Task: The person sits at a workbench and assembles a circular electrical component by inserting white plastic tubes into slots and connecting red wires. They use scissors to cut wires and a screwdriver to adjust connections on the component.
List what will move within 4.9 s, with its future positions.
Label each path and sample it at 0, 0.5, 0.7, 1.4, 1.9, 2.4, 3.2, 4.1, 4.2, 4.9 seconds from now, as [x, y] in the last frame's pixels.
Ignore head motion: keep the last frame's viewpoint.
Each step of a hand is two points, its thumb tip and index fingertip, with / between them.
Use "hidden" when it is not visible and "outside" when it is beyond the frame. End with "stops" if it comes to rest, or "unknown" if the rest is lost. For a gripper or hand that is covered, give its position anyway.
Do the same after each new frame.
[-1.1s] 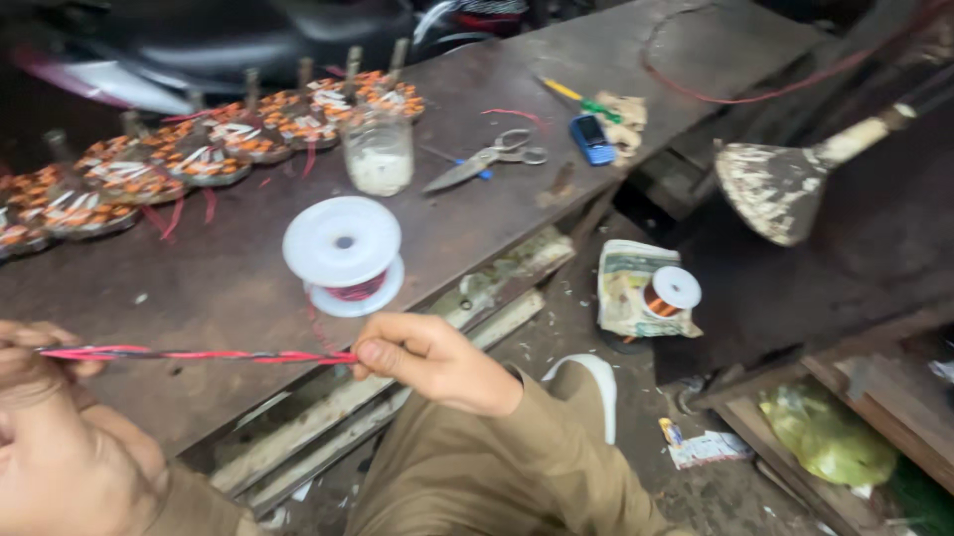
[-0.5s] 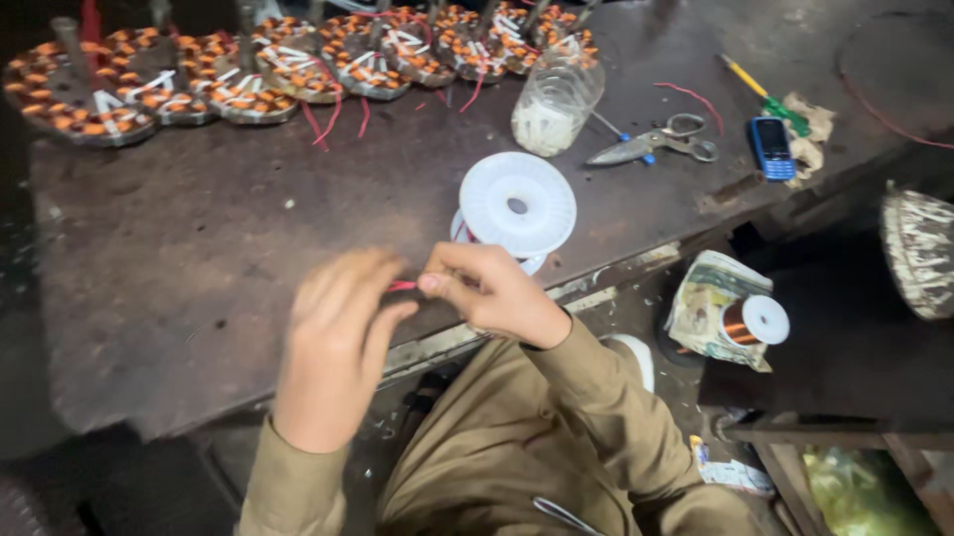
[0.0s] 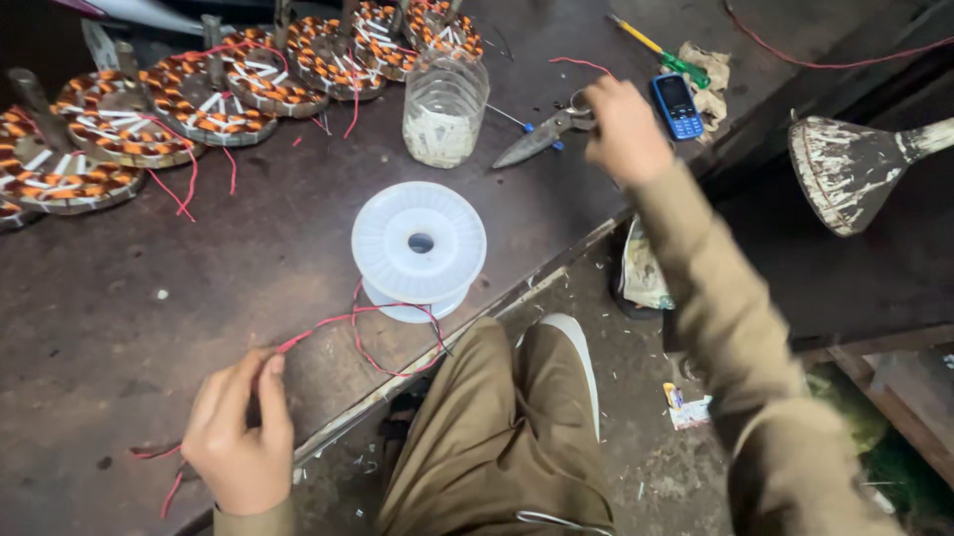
large metal scissors: [552, 131] [550, 134] [549, 134] [548, 167] [596, 255] [406, 408] [328, 413] [493, 470] [490, 473] [475, 496]
red and black twisted wires: [277, 351] [270, 355] [264, 356] [262, 340] [259, 338] [261, 369] [247, 413] [204, 421] [212, 412] [300, 404]
left hand: [272, 360]/[265, 354] [271, 362]/[261, 355] [271, 356]/[263, 346] [270, 337]/[257, 328] [272, 325]/[261, 321] [277, 357]/[263, 350] [267, 395]/[249, 385] [192, 437]/[201, 422] [208, 424]/[219, 412] [275, 398]/[249, 375]
right hand: [596, 128]/[575, 100] [614, 142]/[585, 111] [616, 145]/[587, 112] [592, 215]/[591, 182] [593, 294]/[607, 299] [435, 464]/[426, 449] [344, 480]/[356, 444] [562, 500]/[531, 459] [537, 456]/[504, 432] [315, 382]/[315, 373]

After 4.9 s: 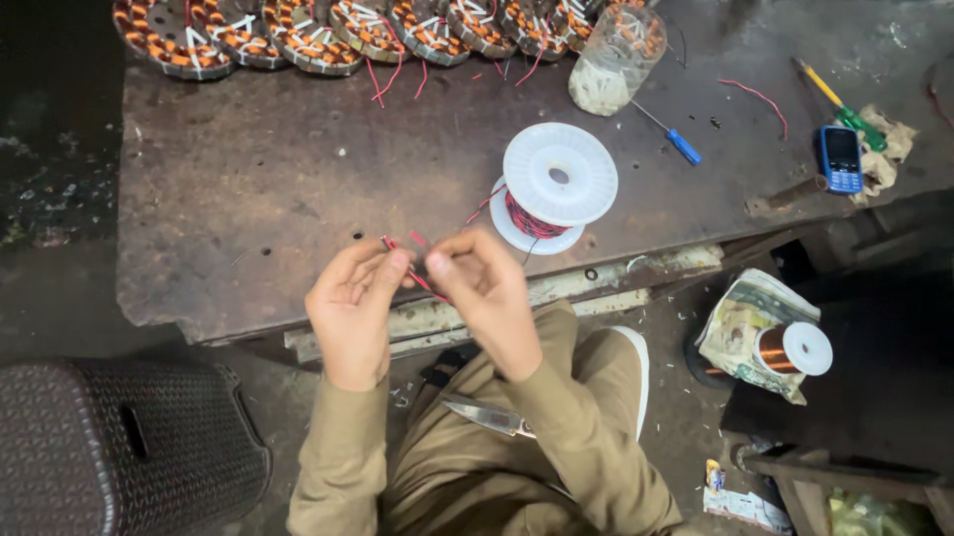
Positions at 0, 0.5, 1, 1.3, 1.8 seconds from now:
red and black twisted wires: [416, 277] [425, 270] [426, 281] [374, 255] [360, 242]
left hand: [400, 263]/[387, 239] [417, 268]/[404, 242] [403, 266]/[378, 237] [289, 228]/[225, 209] [249, 220]/[192, 215]
right hand: [436, 262]/[436, 258] [435, 283]/[429, 273] [439, 290]/[426, 296] [450, 283]/[438, 299] [452, 269]/[451, 281]

